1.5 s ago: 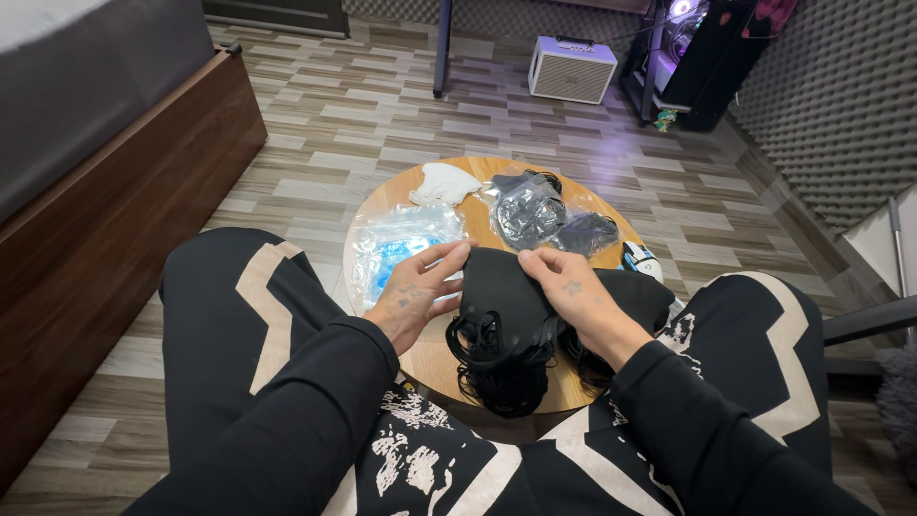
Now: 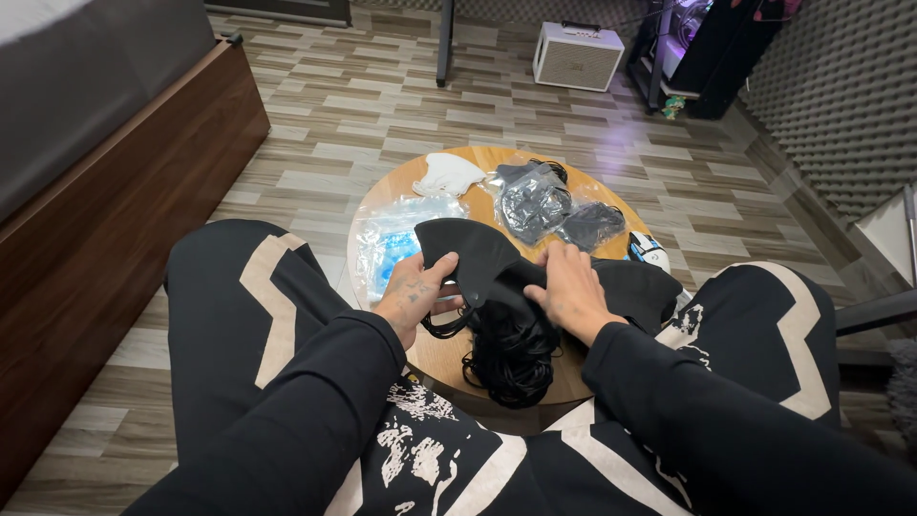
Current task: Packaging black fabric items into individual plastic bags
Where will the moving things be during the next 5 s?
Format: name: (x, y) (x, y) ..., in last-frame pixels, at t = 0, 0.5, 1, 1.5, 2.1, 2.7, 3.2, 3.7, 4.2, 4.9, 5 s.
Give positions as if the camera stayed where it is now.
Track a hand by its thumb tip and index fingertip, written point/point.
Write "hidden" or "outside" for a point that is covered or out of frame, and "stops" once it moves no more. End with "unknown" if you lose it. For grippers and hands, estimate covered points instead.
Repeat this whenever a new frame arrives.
stack of black fabric masks: (466, 258) (468, 249) (474, 247) (501, 270) (505, 269) (502, 263) (463, 253) (466, 259) (463, 257) (471, 251) (472, 251)
black fabric mask: (521, 291) (552, 259) (504, 271) (508, 273) hidden hidden hidden hidden hidden hidden hidden
left hand: (459, 254)/(461, 260) (459, 247)/(461, 253) (485, 254)/(487, 263) (485, 229)/(498, 258) (461, 222)/(468, 214) (456, 203)/(476, 220) (461, 249)/(458, 263) (456, 257)/(463, 264) (454, 257)/(459, 264) (469, 247)/(470, 260) (467, 249)/(468, 260)
right hand: (528, 294)/(544, 268) (584, 234)/(580, 231) (525, 244)/(520, 235) (529, 240)/(538, 241) (524, 235)/(512, 241) (522, 230)/(511, 238) (601, 213)/(616, 220) (635, 251)/(652, 242) (617, 225)/(636, 213) (531, 289)/(540, 261) (537, 283)/(546, 259)

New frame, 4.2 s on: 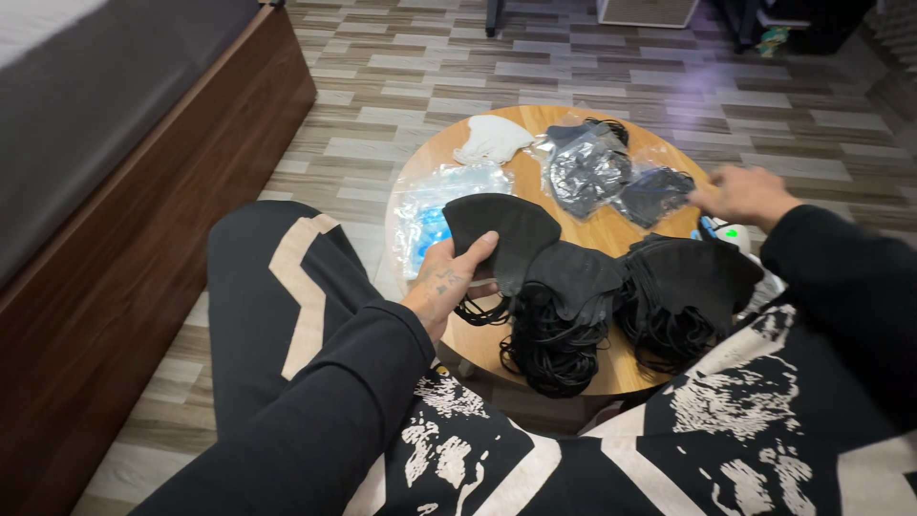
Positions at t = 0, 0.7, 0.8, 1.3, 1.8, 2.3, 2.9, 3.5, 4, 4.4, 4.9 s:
stack of black fabric masks: (503, 235) (512, 230) (514, 229) (509, 227) (522, 222) (540, 265) (561, 286) (556, 285) (548, 269) (545, 265) (505, 243)
black fabric mask: (575, 274) (575, 274) (581, 267) (595, 263) (546, 317) (549, 302) hidden hidden hidden hidden hidden
left hand: (493, 235)/(499, 242) (510, 225)/(511, 238) (508, 228)/(509, 238) (506, 228)/(504, 238) (535, 249)/(533, 261) (540, 218)/(551, 265) (522, 222)/(535, 218) (518, 222)/(535, 223) (541, 245)/(541, 258) (534, 239)/(534, 249) (487, 227)/(482, 229)
right hand: (684, 194)/(707, 179) (579, 268)/(591, 236) (586, 262)/(597, 235) (616, 233)/(621, 220) (565, 257)/(558, 249) (566, 253)/(583, 240) (610, 256)/(589, 254) (593, 250)/(574, 264) (578, 213)/(568, 235) (610, 193)/(567, 215) (590, 226)/(594, 217)

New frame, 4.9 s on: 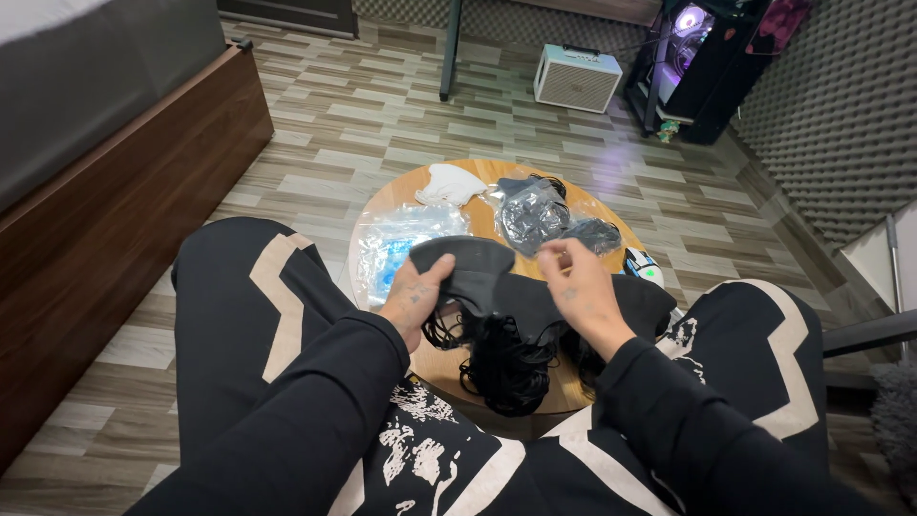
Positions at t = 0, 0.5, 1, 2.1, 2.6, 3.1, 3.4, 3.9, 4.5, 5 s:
stack of black fabric masks: (468, 268) (466, 271) (473, 273) (489, 272) (503, 294) (507, 294) (507, 298) (509, 290) (483, 272) (483, 273)
black fabric mask: (529, 301) (529, 301) (535, 298) (508, 295) hidden hidden hidden hidden hidden hidden
left hand: (453, 252)/(447, 256) (453, 251)/(440, 252) (463, 253)/(450, 253) (504, 257)/(493, 251) (493, 252)/(491, 256) (474, 238)/(484, 239) (473, 240)/(486, 245) (502, 281)/(498, 289) (479, 265)/(473, 270) (478, 267)/(473, 270)
right hand: (540, 256)/(542, 250) (523, 318)/(542, 280) (555, 277)/(553, 276) (510, 267)/(520, 260) (517, 257)/(512, 265) (530, 263)/(514, 279) (527, 265)/(512, 281) (531, 251)/(523, 267) (534, 300)/(544, 277) (537, 297)/(553, 279)

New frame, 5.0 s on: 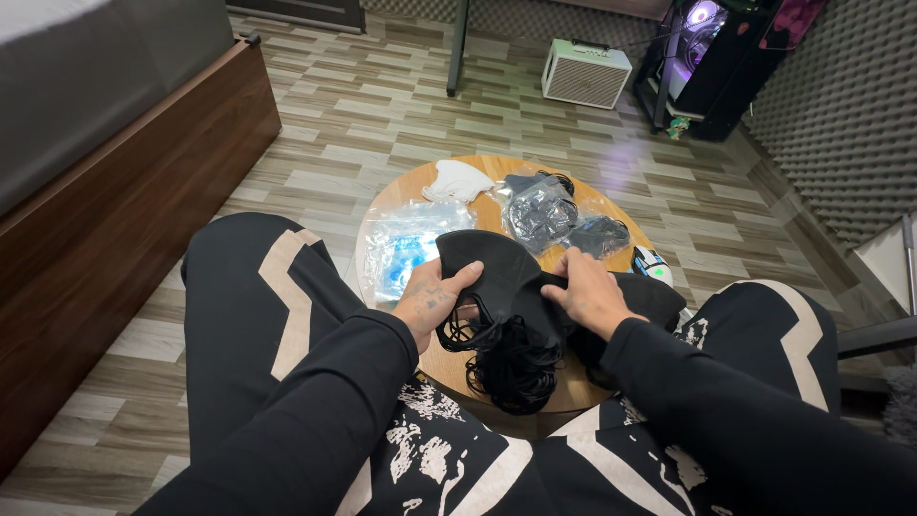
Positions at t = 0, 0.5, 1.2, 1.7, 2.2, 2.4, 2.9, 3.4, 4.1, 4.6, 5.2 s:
stack of black fabric masks: (490, 268) (489, 266) (474, 255) (496, 269) (516, 285) (515, 283) (516, 288) (517, 288) (470, 254) (471, 257) (483, 250)
black fabric mask: (545, 304) (550, 291) (562, 308) (516, 288) hidden hidden hidden hidden hidden hidden hidden
black fabric mask: hidden hidden hidden hidden hidden hidden hidden hidden (521, 298) (535, 296) (562, 310)
left hand: (485, 262)/(480, 266) (486, 261)/(479, 265) (469, 249)/(462, 255) (518, 268)/(513, 276) (509, 255)/(512, 271) (508, 253)/(509, 266) (479, 233)/(490, 233) (518, 271)/(511, 281) (462, 246)/(450, 250) (463, 248)/(453, 252) (478, 247)/(469, 253)
right hand: (544, 293)/(560, 275) (559, 264)/(553, 262) (587, 271)/(576, 273) (525, 259)/(533, 255) (531, 248)/(539, 241) (529, 249)/(526, 253) (533, 261)/(522, 275) (529, 253)/(521, 259) (530, 313)/(543, 277) (553, 277)/(561, 270) (569, 270)/(568, 271)

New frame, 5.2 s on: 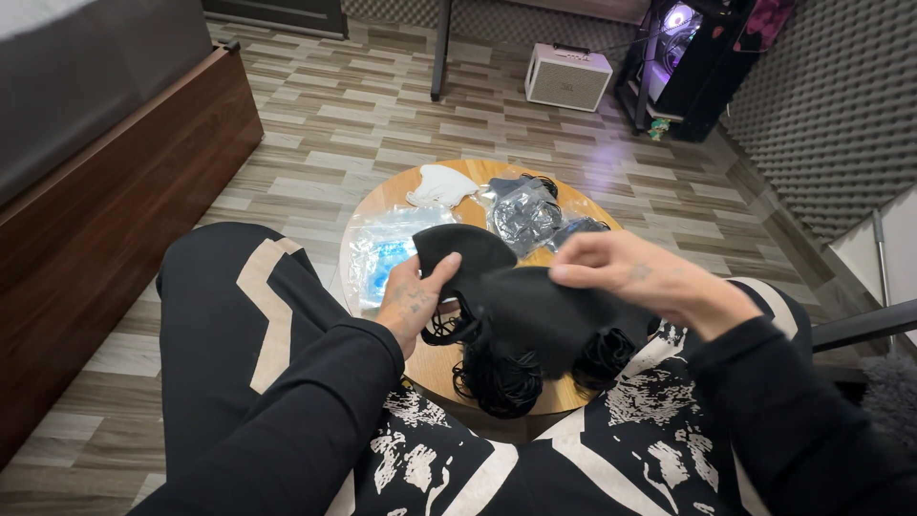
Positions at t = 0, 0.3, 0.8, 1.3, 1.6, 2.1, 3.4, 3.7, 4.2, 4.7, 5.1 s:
stack of black fabric masks: (466, 255) (470, 257) (487, 273) (499, 283) (501, 284) (497, 288) (462, 261) (460, 259) (451, 254) (473, 262) (490, 271)
black fabric mask: (545, 312) (499, 289) (501, 283) hidden hidden hidden hidden hidden hidden hidden hidden
black fabric mask: hidden hidden hidden hidden hidden hidden (517, 302) (520, 296) (559, 299) (489, 273) (494, 273)
left hand: (460, 252)/(452, 258) (484, 258)/(478, 262) (480, 245)/(492, 266) (495, 258)/(486, 255) (461, 233)/(467, 224) (453, 233)/(469, 233) (458, 259)/(450, 263) (454, 257)/(447, 262) (447, 251)/(436, 256) (487, 263)/(478, 276) (461, 217)/(471, 246)
right hand: (551, 273)/(550, 274) (511, 259)/(524, 259) (515, 250)/(527, 249) (518, 246)/(513, 248) (526, 250)/(515, 256) (521, 256)/(509, 271) (526, 304)/(542, 279) (536, 276)/(547, 268) (585, 276)/(581, 275) (517, 259)/(523, 252) (524, 252)/(533, 246)

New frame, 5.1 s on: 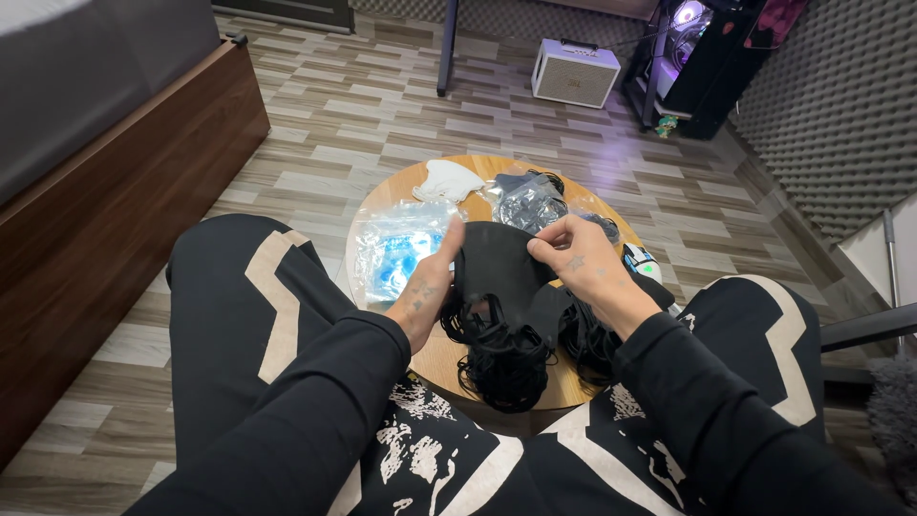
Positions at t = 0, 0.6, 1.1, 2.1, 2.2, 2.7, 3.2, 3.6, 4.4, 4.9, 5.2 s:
stack of black fabric masks: (497, 265) (509, 273) (502, 282) (471, 262) (473, 263) (471, 262) (462, 255) (468, 254) (501, 269) (504, 272) (512, 272)
black fabric mask: hidden hidden hidden (522, 300) (522, 300) (527, 303) (542, 263) (538, 320) (507, 272) hidden hidden
left hand: (470, 211)/(478, 240) (485, 232)/(481, 232) (464, 225)/(477, 225) (470, 258)/(462, 269) (472, 258)/(464, 270) (470, 257)/(464, 266) (462, 250)/(455, 261) (473, 250)/(463, 260) (477, 229)/(502, 253) (499, 251)/(500, 262) (471, 221)/(480, 215)
right hand: (532, 247)/(541, 241) (529, 239)/(519, 247) (514, 247)/(502, 253) (533, 308)/(542, 288) (532, 309)/(545, 283) (538, 299)/(554, 278) (571, 243)/(579, 234) (545, 278)/(542, 275) (529, 245)/(538, 241) (518, 243)/(515, 251) (531, 242)/(522, 251)

